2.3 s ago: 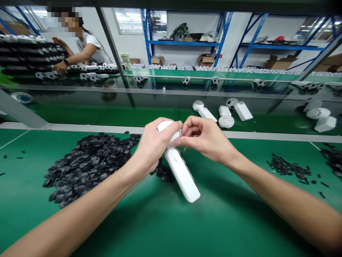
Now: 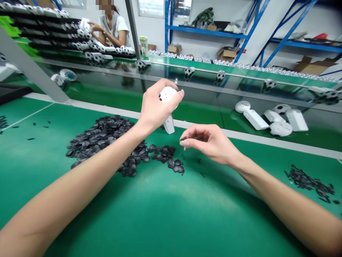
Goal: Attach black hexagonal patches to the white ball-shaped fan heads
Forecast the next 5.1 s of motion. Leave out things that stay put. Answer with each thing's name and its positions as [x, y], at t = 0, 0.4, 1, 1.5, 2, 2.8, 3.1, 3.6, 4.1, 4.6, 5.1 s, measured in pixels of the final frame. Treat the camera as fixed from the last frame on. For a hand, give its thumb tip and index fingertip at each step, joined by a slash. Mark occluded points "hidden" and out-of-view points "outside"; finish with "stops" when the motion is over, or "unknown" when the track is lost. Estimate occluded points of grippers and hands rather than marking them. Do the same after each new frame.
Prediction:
white ball-head handheld fan: [168, 109] [168, 108] [168, 111] [173, 110] [183, 124] [190, 133] [190, 132] [193, 131] [166, 110] stops
black hexagonal patch: [183, 139] [190, 130] [199, 118] [209, 135] [198, 130] [206, 125] [206, 129] [205, 137] [170, 91] [175, 93] [176, 93]
left hand: [185, 91]/[178, 95] [184, 91]/[177, 95] [176, 81]/[174, 97] [181, 89]/[184, 104] [185, 113]/[194, 118] [207, 129]/[203, 136] [211, 126]/[203, 135] [223, 112]/[210, 131] [167, 75]/[167, 95] [173, 76]/[170, 97] [173, 77]/[170, 97]
right hand: [179, 145]/[180, 144] [185, 134]/[188, 135] [196, 121]/[203, 125] [213, 131]/[213, 147] [191, 137]/[202, 137] [204, 161]/[213, 136] [202, 151]/[212, 133] [194, 138]/[213, 137] [173, 152]/[170, 152] [176, 150]/[175, 154] [184, 145]/[186, 147]

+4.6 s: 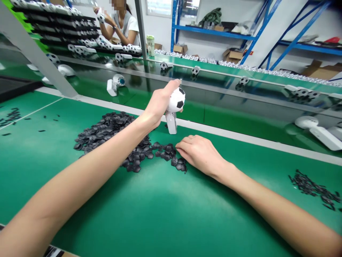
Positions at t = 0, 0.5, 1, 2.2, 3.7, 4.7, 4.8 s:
white ball-head handheld fan: [174, 109] [175, 109] hidden [196, 114] [190, 80] [184, 84] [185, 83]
black hexagonal patch: hidden [188, 142] [188, 143] [205, 115] hidden hidden hidden
right hand: [179, 148]/[178, 152] [188, 144]/[190, 146] [189, 144]/[191, 146] [203, 113]/[206, 120] [181, 148]/[179, 147] [186, 147]/[183, 148] [186, 147]/[183, 148]

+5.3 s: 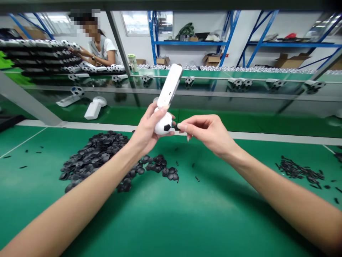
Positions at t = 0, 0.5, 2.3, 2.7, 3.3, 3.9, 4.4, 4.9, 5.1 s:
white ball-head handheld fan: [167, 100] [184, 94] [184, 86] [171, 86] [164, 86] [165, 90] [160, 101] [176, 116] [176, 116]
white ball-head handheld fan: hidden hidden [201, 105] [201, 105] [201, 105] [201, 105] [206, 110] [185, 108] [168, 107]
black hexagonal patch: [177, 128] [179, 123] [161, 125] hidden hidden hidden hidden hidden hidden
left hand: [171, 107]/[166, 105] [168, 116]/[165, 100] [158, 89]/[174, 107] [166, 111]/[165, 105] [175, 115]/[176, 108] [178, 120]/[173, 110] [163, 108]/[162, 109] [169, 83]/[169, 87] [164, 78]/[164, 84]
right hand: [174, 130]/[176, 133] [181, 119]/[181, 127] [203, 95]/[202, 115] unknown

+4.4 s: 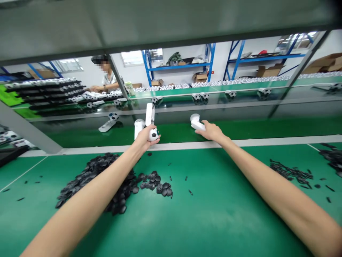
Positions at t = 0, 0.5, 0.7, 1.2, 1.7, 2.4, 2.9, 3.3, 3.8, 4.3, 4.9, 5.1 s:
white ball-head handheld fan: [151, 122] [163, 134] stops
white ball-head handheld fan: [197, 124] [175, 125] [159, 126] [135, 124] [150, 133] [162, 143] [162, 144] stops
black hexagonal patch: hidden hidden hidden [167, 187] [167, 181] [169, 140] [168, 137] [167, 147] [166, 139] hidden hidden hidden
left hand: [157, 127]/[156, 128] [158, 106]/[160, 108] [151, 105]/[152, 109] [131, 107]/[125, 110] [152, 117]/[144, 118] [167, 125]/[162, 125] [165, 126]/[163, 126] [164, 125]/[163, 126] [163, 127]/[163, 128] [170, 133]/[163, 129] [170, 136]/[160, 130] [171, 136]/[161, 131]

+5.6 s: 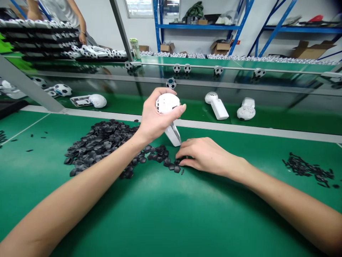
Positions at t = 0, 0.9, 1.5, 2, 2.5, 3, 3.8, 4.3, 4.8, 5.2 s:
white ball-head handheld fan: [170, 119] [167, 119] [166, 119] [167, 120] [168, 119] [169, 119] [169, 119] [169, 119] [167, 121] [181, 147]
black hexagonal patch: [177, 161] [177, 155] [176, 157] [175, 153] [184, 140] hidden hidden [190, 133] [188, 131] [181, 128]
left hand: [190, 106]/[175, 98] [187, 104]/[171, 97] [184, 102]/[169, 97] [184, 105]/[170, 99] [185, 106]/[173, 99] [184, 106]/[172, 100] [185, 105]/[172, 99] [182, 100]/[172, 99] [183, 98]/[173, 100] [183, 103]/[178, 111]
right hand: [181, 162]/[179, 162] [182, 156]/[178, 160] [179, 156]/[179, 161] [183, 151]/[180, 157] [190, 137]/[188, 144] [196, 141]/[196, 148] [190, 143]/[190, 146] [204, 136]/[191, 143] [195, 130]/[193, 140] [182, 129]/[188, 133]

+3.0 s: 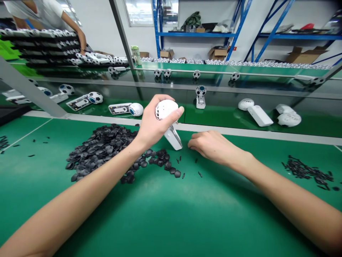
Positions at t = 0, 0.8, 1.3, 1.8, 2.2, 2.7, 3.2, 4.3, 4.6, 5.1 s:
white ball-head handheld fan: [170, 124] [170, 123] [170, 123] [168, 125] [182, 151] [188, 159] [185, 159] [166, 119] stops
black hexagonal patch: hidden hidden [191, 137] [189, 135] [182, 132] [181, 136] hidden hidden hidden hidden
left hand: [185, 111]/[173, 105] [185, 110]/[173, 104] [183, 105]/[173, 104] [183, 104]/[174, 106] [183, 108]/[179, 116] [191, 117]/[181, 129] [192, 118]/[186, 127] [180, 104]/[171, 106] stops
right hand: [196, 144]/[196, 151] [191, 147]/[190, 149] [204, 140]/[192, 147] [195, 134]/[194, 144] [183, 134]/[188, 137] [178, 139]/[188, 144] [173, 143]/[192, 143] [172, 166]/[176, 169] [171, 166]/[175, 170] [178, 163]/[179, 171]

